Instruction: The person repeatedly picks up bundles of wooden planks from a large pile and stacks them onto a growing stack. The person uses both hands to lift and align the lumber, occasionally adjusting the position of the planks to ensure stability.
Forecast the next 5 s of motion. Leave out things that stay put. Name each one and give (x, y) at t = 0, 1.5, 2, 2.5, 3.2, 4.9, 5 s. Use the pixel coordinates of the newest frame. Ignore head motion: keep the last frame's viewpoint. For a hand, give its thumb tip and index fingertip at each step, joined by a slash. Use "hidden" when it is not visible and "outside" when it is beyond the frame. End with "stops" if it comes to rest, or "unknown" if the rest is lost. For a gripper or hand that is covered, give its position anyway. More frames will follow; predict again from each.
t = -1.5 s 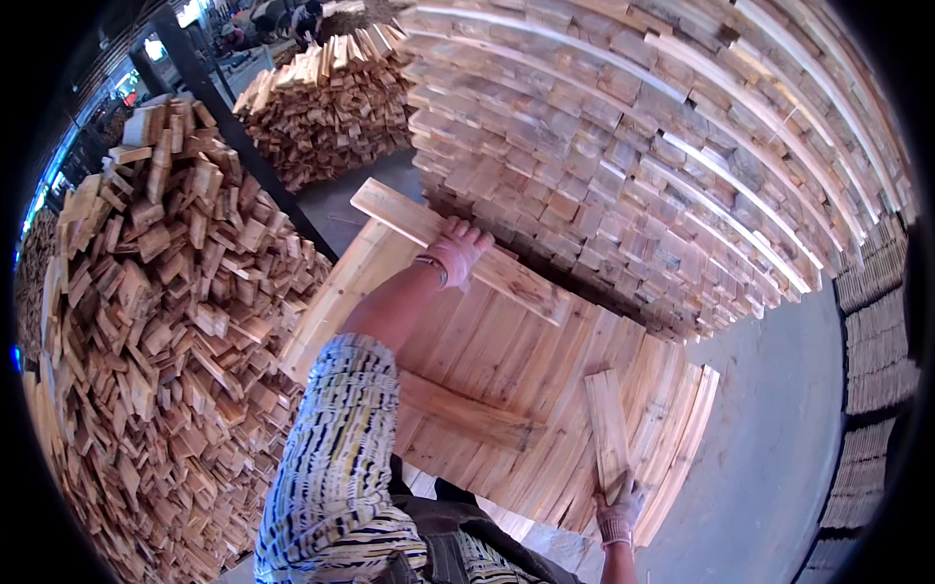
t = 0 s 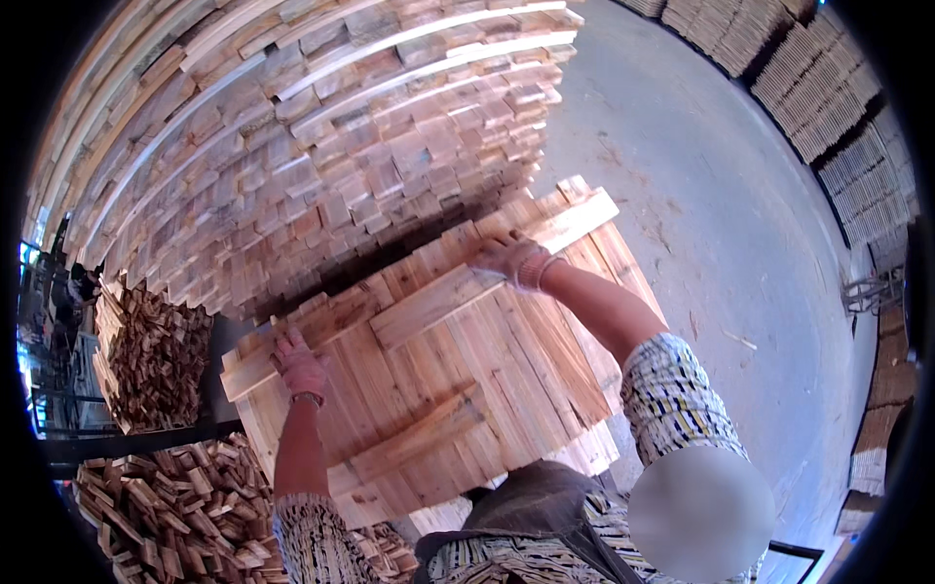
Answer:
wooden plank: (299, 345) (271, 382) stops
wooden plank: (497, 269) hidden hidden hidden (464, 352) stops
wooden plank: (409, 441) (256, 583) outside outside (442, 414) (433, 503) hidden
wooden plank: hidden hidden hidden hidden (369, 554) (343, 564) (343, 564)
left hand: (326, 361)/(292, 330) outside unknown
right hand: (499, 272)/(470, 267) (353, 568)/(292, 536) outside/(329, 566) outside/(304, 561) (533, 426)/(520, 374) (449, 498)/(414, 502) (430, 542)/(395, 540)

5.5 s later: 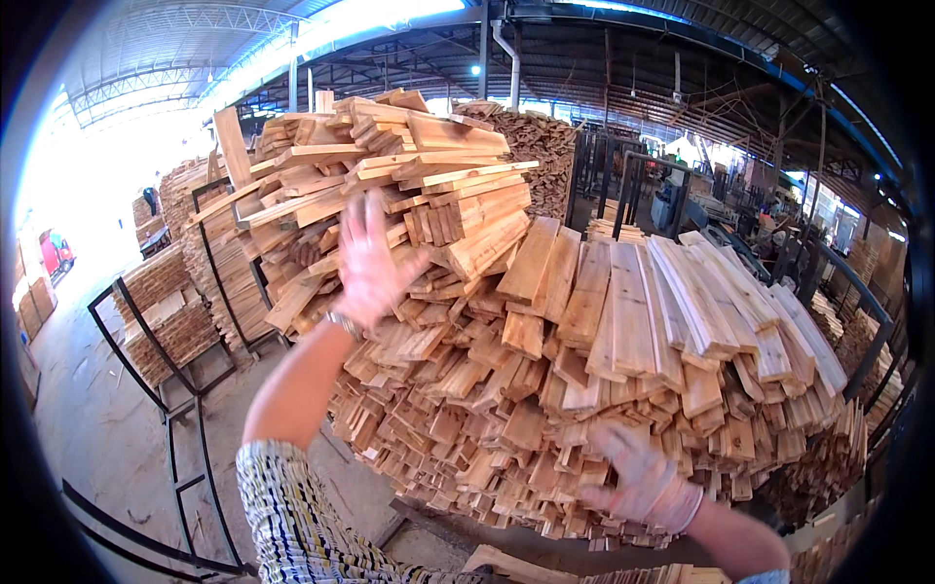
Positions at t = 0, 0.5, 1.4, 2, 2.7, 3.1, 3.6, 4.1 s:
bundle of wooden planks: (465, 178) (415, 169) (525, 182) (615, 281) (593, 282) (589, 267) (589, 270) (602, 294)
left hand: (425, 252)/(371, 191) (375, 196)/(360, 169) (519, 244)/(510, 204) (569, 323)/(569, 287) (577, 237)/(559, 200) (561, 246)/(561, 232) (553, 255)/(550, 237) (560, 272)/(556, 255)
right hand: (585, 495)/(599, 432) (445, 199)/(427, 144) (550, 224)/(542, 203) (650, 332)/(645, 310) (582, 282)/(608, 280) (584, 274)/(607, 275) (589, 274)/(604, 272) (596, 303)/(617, 300)

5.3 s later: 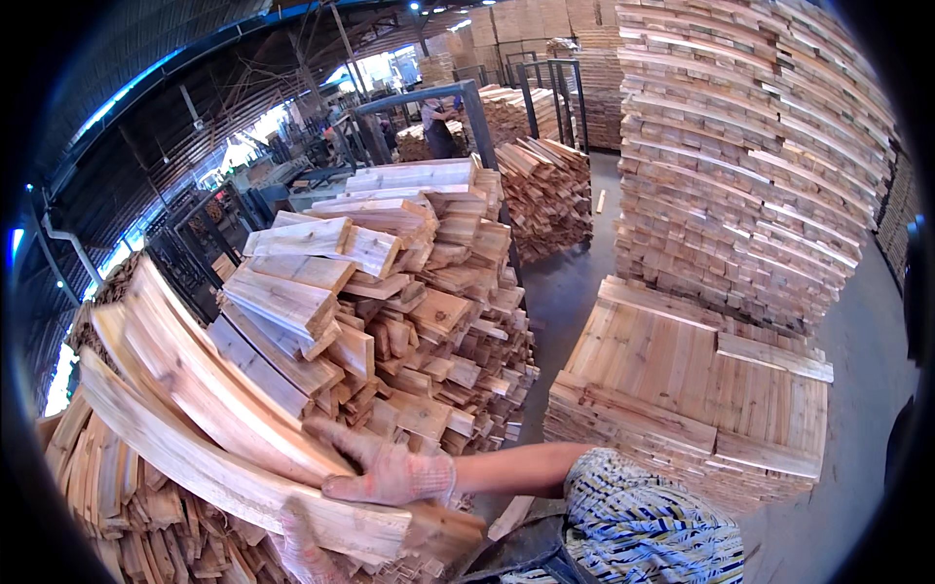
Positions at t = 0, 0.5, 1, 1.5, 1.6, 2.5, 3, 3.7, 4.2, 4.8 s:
bundle of wooden planks: (248, 431) (490, 238) (666, 273) (680, 278) (674, 298) (641, 365) (618, 356) (627, 354) (628, 357) (649, 357)
left hand: (291, 507)/(281, 491) (528, 395)/(484, 356) (663, 337)/(659, 321) (670, 308)/(665, 303) (655, 317)/(651, 314) (601, 348)/(579, 331) (591, 350)/(578, 339) (605, 334)/(587, 328) (597, 337)/(581, 328) (597, 325)/(588, 325)
right hand: (324, 491)/(312, 420) (570, 379)/(597, 293) (681, 338)/(701, 304) (691, 320)/(696, 306) (692, 326)/(698, 317) (682, 378)/(693, 377) (636, 355)/(660, 348) (654, 369)/(675, 344) (667, 374)/(687, 356) (687, 365)/(705, 363)

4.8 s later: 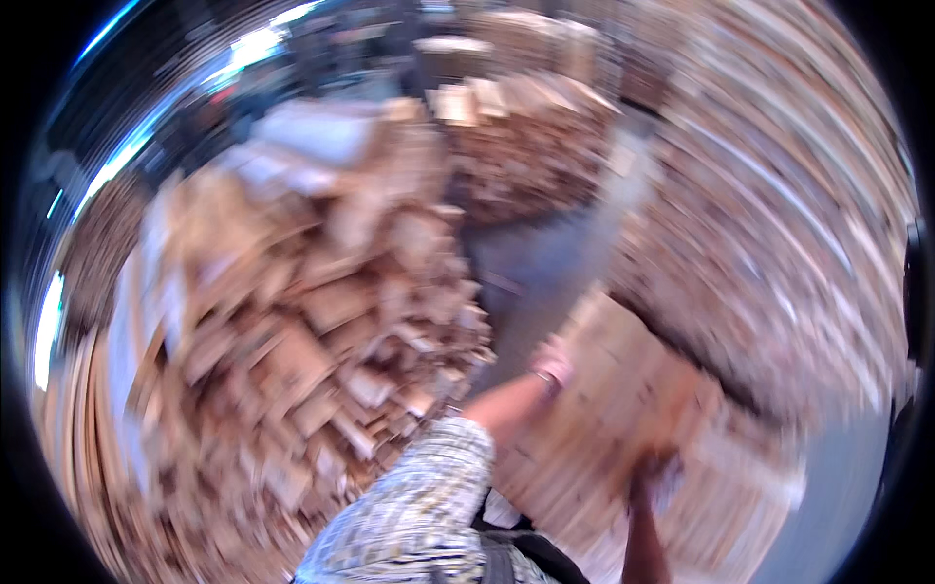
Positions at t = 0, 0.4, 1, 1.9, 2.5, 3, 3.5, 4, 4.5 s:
bundle of wooden planks: (606, 416) (585, 394) hidden hidden hidden hidden hidden hidden hidden
bundle of wooden planks: hidden (85, 430) (85, 430) (75, 440) (91, 431) (138, 457) (161, 476) (179, 494) (174, 467)
left hand: (552, 350)/(543, 344) (516, 430)/(497, 412) (340, 555)/(305, 538) unknown
right hand: (648, 446)/(672, 443) (652, 447)/(665, 427) (413, 518)/(395, 497) unknown

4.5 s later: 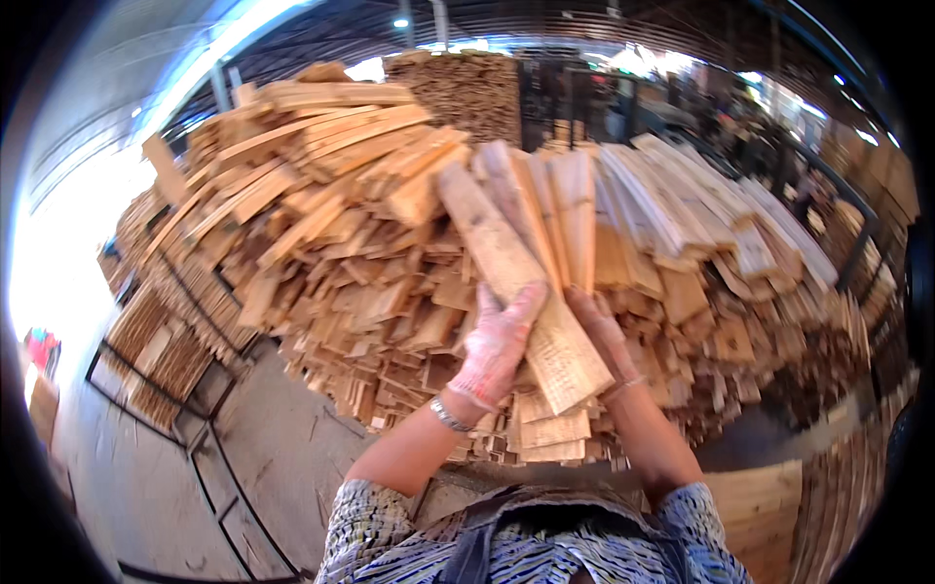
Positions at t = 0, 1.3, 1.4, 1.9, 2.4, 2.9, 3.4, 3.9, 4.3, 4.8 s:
bundle of wooden planks: (538, 277) (820, 439) (794, 467) (776, 528) (710, 572) (710, 565) (710, 572) (711, 579) outside outside
left hand: (540, 289)/(518, 282) (762, 525)/(795, 477) (760, 537)/(780, 502) (801, 526)/(803, 518) (740, 550)/(746, 520) (740, 551)/(748, 517) (737, 550)/(747, 511) (740, 546)/(748, 515) outside outside/(731, 571)
right hand: (572, 293)/(557, 295) (795, 534)/(826, 530) (769, 547)/(800, 542) (781, 570)/(771, 566) outside outside outside outside outside unknown

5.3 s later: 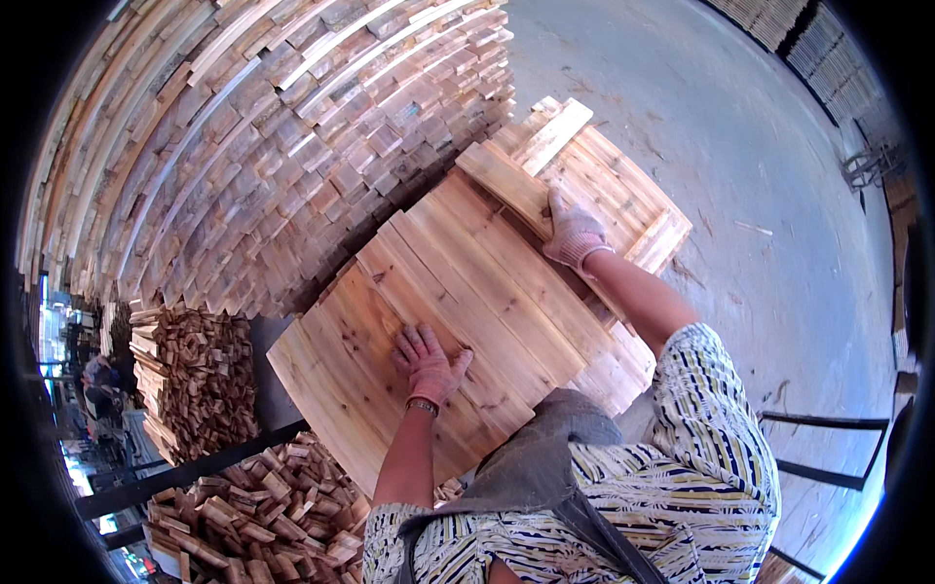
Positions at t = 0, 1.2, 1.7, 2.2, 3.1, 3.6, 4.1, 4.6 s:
narrow wooden slat: (548, 222) (586, 202) (504, 261) (413, 398) (107, 467) hidden hidden hidden
left hand: (467, 355)/(419, 327) (464, 363)/(414, 334) (469, 357)/(419, 328) (392, 400)/(387, 391) (453, 441)/(410, 444) (432, 430)/(405, 422) outside unknown
right hand: (550, 249)/(556, 196) (579, 214)/(592, 185) (482, 245)/(483, 228) (488, 415)/(482, 390) (234, 472)/(223, 460) (426, 492)/(402, 490) outside unknown

